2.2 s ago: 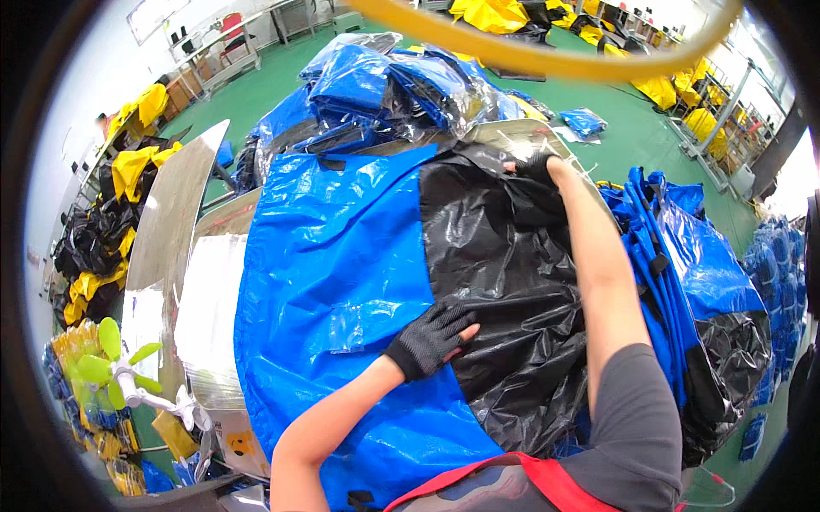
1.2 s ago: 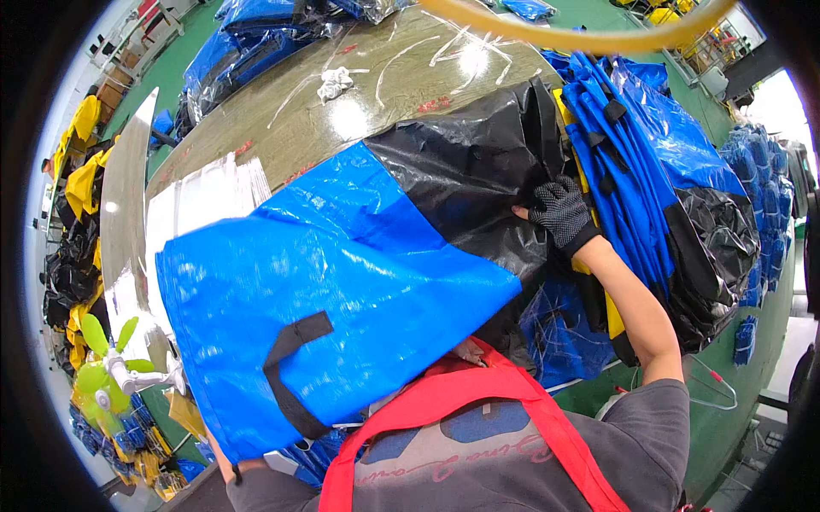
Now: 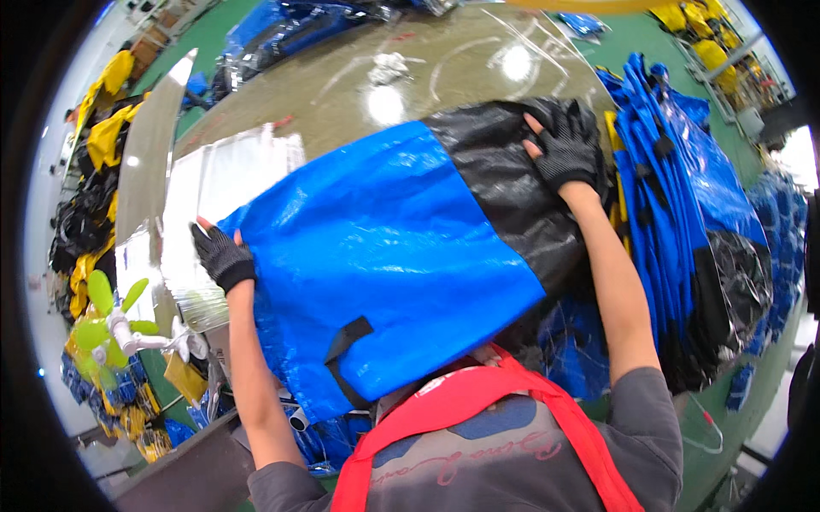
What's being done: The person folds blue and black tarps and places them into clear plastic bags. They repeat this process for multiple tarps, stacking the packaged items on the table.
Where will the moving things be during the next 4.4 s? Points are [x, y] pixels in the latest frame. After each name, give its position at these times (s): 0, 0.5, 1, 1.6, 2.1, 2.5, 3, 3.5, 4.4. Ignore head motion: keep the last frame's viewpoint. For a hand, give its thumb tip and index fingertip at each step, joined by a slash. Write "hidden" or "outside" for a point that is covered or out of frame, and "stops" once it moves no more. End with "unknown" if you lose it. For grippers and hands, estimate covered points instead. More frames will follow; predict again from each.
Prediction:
blue and black tarp: [410, 250] [422, 249] [396, 227] [372, 236] [388, 220] [397, 211] [415, 209] [433, 211] [357, 240]
left hand: [240, 223]/[206, 216] [452, 257]/[454, 202] [388, 291]/[410, 256] [249, 328]/[237, 307] [230, 283]/[248, 286] [288, 230]/[253, 203] [356, 199]/[332, 179] [518, 191]/[491, 149] [238, 289]/[251, 281]
right hand: [528, 143]/[530, 114] [530, 289]/[523, 275] [492, 176]/[497, 164] [501, 169]/[513, 165] [495, 170]/[513, 168] [485, 172]/[505, 167] [524, 177]/[529, 136] [581, 194]/[590, 177] [341, 250]/[341, 202]

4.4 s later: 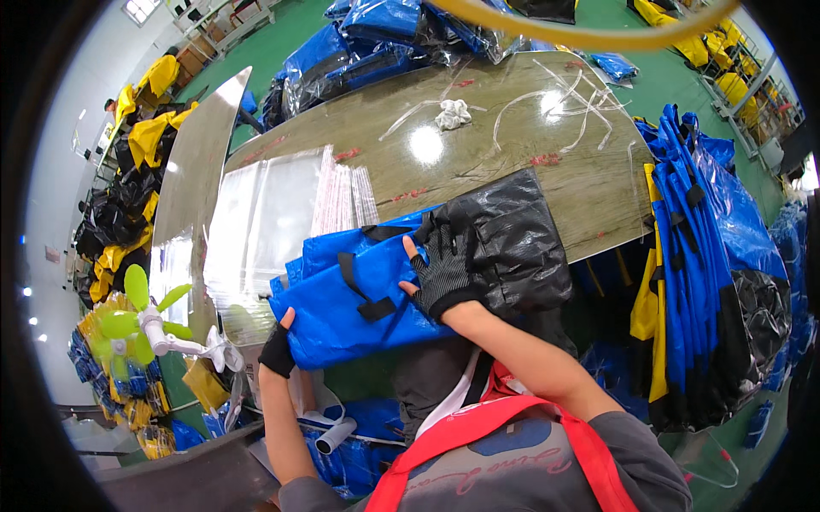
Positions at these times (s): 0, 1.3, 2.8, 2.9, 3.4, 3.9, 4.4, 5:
blue and black tarp: [416, 275] [488, 263] [487, 303] [498, 315] [498, 310] [519, 290] [526, 298] [553, 286]
clear plastic bag: hidden hidden hidden hidden hidden [271, 229] [266, 240] [421, 209]
left hand: [291, 310]/[301, 304] [521, 241]/[525, 217] [502, 263]/[497, 219] [532, 282]/[537, 241] [489, 308]/[472, 257] [449, 115]/[442, 107] [302, 226]/[297, 209] [453, 266]/[456, 241]
right hand: [401, 283]/[406, 238] [519, 274]/[539, 230] [548, 319]/[545, 277] [558, 323]/[547, 277] [552, 307]/[540, 287] [586, 305]/[570, 293] [591, 309]/[576, 296] [622, 295]/[605, 287]

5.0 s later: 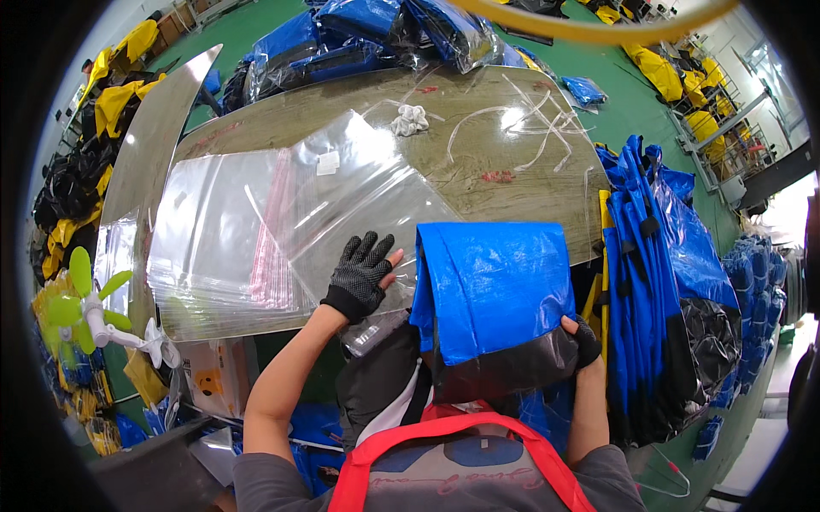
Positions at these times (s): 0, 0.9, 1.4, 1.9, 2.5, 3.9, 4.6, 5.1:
blue and black tarp: [495, 305] [408, 346] [404, 346] [402, 352] [410, 358] [415, 353] [416, 371] [411, 370]
clear plastic bag: [365, 218] [359, 235] [379, 225] [379, 240] [386, 259] [402, 276] [413, 313] [408, 326]
left hand: [394, 278]/[399, 252] [373, 302]/[381, 283] [352, 329]/[346, 304] [342, 333]/[329, 317] [372, 387]/[353, 367] [373, 394]/[355, 369] [357, 372]/[354, 352] [369, 430]/[362, 389]
right hand: [565, 319]/[549, 310] [437, 247]/[442, 249] [453, 290]/[447, 292] [459, 287]/[459, 278] [466, 377]/[464, 338] [474, 375]/[469, 349] [481, 352]/[472, 332] [476, 413]/[471, 370]

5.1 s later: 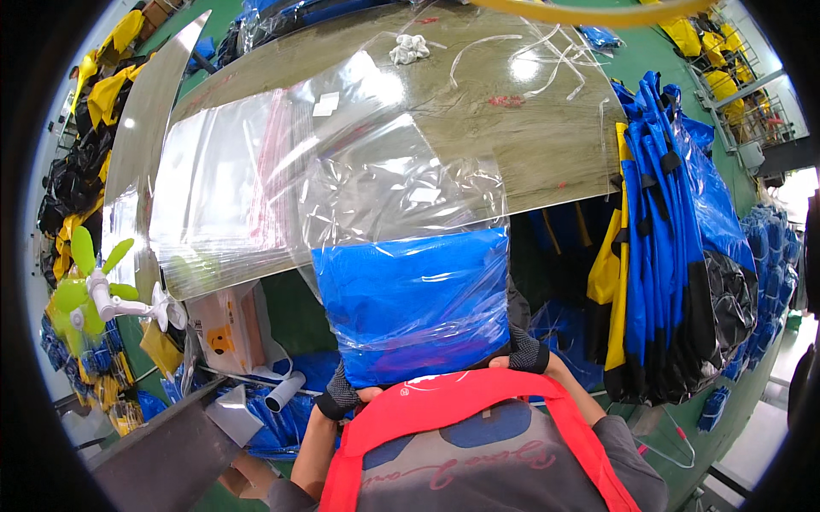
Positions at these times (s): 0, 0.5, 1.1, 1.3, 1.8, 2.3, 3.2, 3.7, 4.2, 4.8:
blue and black tarp: [416, 307] [417, 293] [429, 307] [417, 308] [418, 304] [423, 306] [416, 157] [412, 167] [502, 64] [482, 78]
clear plastic bag: [410, 256] [403, 234] [418, 248] [415, 249] [414, 254] [417, 277] [372, 148] [385, 159] [487, 37] [460, 52]
left hand: [372, 374]/[366, 331] [354, 327]/[354, 303] [362, 316]/[357, 289] [355, 310]/[355, 278] [360, 313]/[359, 279] [368, 358]/[369, 330] [431, 270]/[429, 257] [554, 262]/[580, 206] [474, 142]/[440, 109] [442, 179]/[437, 163]
right hand: [486, 354]/[481, 307] [490, 305]/[486, 283] [498, 332]/[486, 294] [486, 310]/[484, 289] [486, 281]/[481, 266] [496, 350]/[493, 305] [473, 199]/[509, 154] [501, 211]/[513, 175] [565, 163]/[532, 140] [558, 151]/[530, 133]

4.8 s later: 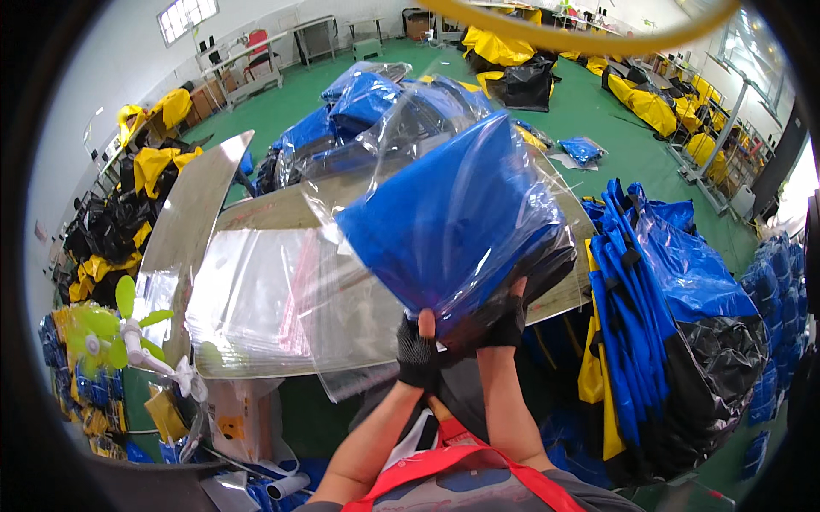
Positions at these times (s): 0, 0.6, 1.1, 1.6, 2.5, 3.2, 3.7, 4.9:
blue and black tarp: [459, 230] [428, 293] [447, 228] [421, 277] [429, 270] [438, 292] [413, 388] [406, 385]
clear plastic bag: [442, 211] [416, 292] [433, 212] [420, 281] [424, 266] [431, 284] [411, 371] [405, 378]
left hand: [428, 309]/[427, 298] [464, 343]/[476, 287] [448, 329]/[441, 312] [383, 303]/[363, 256] [270, 213]/[303, 200] [252, 238]/[302, 243] [336, 289]/[350, 306] [317, 290]/[333, 291]
right hand: [522, 279]/[502, 268] [470, 329]/[480, 294] [504, 274]/[510, 258] [464, 302]/[503, 231] [526, 193]/[510, 192] [596, 204]/[575, 208] [461, 273]/[459, 291] [458, 261]/[454, 266]

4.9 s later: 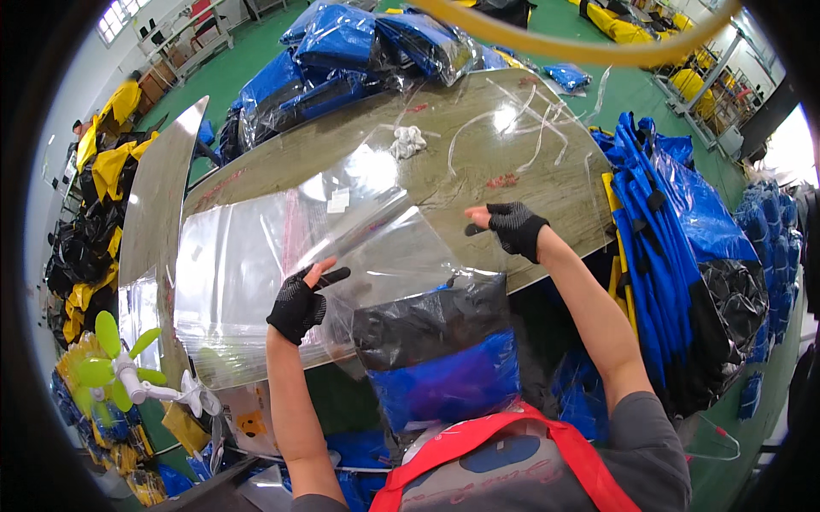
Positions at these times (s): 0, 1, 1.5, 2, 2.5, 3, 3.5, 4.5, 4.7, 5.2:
blue and black tarp: [438, 356] [474, 367] hidden hidden hidden hidden hidden hidden hidden hidden
clear plastic bag: [436, 348] [471, 354] outside outside hidden hidden hidden hidden hidden hidden
blue and black tarp: [711, 237] [712, 241] [708, 253] [652, 233] [572, 216] [413, 279] [403, 265] [399, 226] [396, 241] [424, 327]
left hand: [317, 265]/[334, 261] [378, 377]/[369, 345] [286, 85]/[311, 82] [564, 114]/[553, 149] [322, 197]/[325, 182] [274, 414]/[282, 403] [263, 445]/[261, 437] [232, 267]/[218, 266] [327, 263]/[292, 239] [411, 336]/[415, 304]
right hand: [480, 207]/[473, 211] [647, 193]/[658, 183] [650, 191]/[652, 196] [566, 389]/[549, 371] [586, 295]/[592, 253] [589, 210]/[616, 187] [610, 200]/[615, 196] [558, 160]/[570, 124] [465, 111]/[476, 64] [560, 333]/[539, 332]

